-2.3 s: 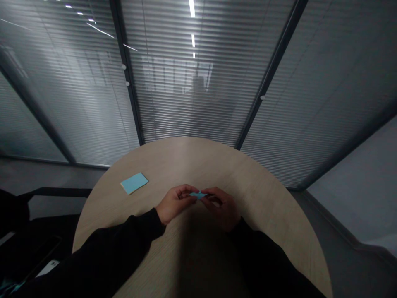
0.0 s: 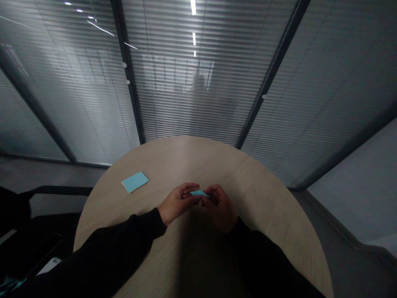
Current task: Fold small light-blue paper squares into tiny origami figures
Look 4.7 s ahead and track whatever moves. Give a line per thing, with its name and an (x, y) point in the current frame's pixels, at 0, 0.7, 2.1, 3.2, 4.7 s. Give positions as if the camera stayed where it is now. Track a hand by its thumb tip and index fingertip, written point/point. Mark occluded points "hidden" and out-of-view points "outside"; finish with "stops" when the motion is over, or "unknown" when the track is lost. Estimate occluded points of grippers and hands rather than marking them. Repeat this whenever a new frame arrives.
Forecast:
left hand: (201, 197)/(200, 187) (201, 195)/(198, 202) (199, 197)/(198, 199) (199, 195)/(198, 194) (201, 196)/(198, 191)
right hand: (201, 196)/(206, 194) (200, 196)/(201, 203) (201, 196)/(201, 199) (203, 196)/(203, 196) (202, 197)/(203, 197)

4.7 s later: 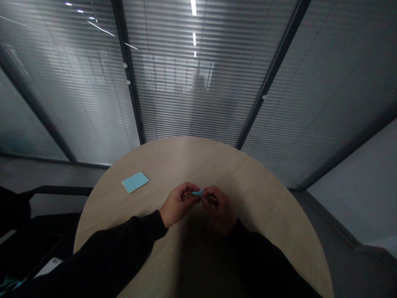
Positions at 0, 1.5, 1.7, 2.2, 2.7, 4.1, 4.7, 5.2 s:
left hand: (201, 197)/(198, 191) (203, 198)/(200, 195) (201, 198)/(199, 195) (201, 195)/(200, 194) (204, 196)/(199, 201) (201, 196)/(198, 199) stops

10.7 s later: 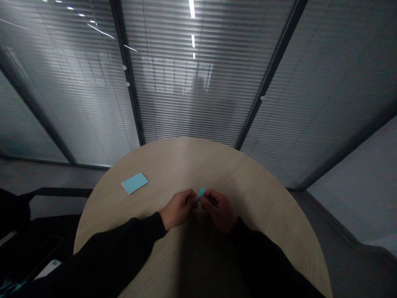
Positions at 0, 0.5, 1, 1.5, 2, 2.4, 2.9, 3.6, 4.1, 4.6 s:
left hand: (199, 198)/(198, 205) (200, 196)/(198, 196) (199, 198)/(200, 196) (200, 199)/(199, 199) (200, 198)/(198, 201) (200, 198)/(199, 201) (200, 200)/(198, 201) stops
right hand: (201, 197)/(202, 203) (200, 198)/(202, 204) (197, 199)/(200, 202) (198, 201)/(200, 199) (198, 202)/(200, 203) (198, 202)/(200, 202) (200, 200)/(203, 190) (199, 206)/(200, 189) (199, 206)/(199, 188) (199, 205)/(203, 198)

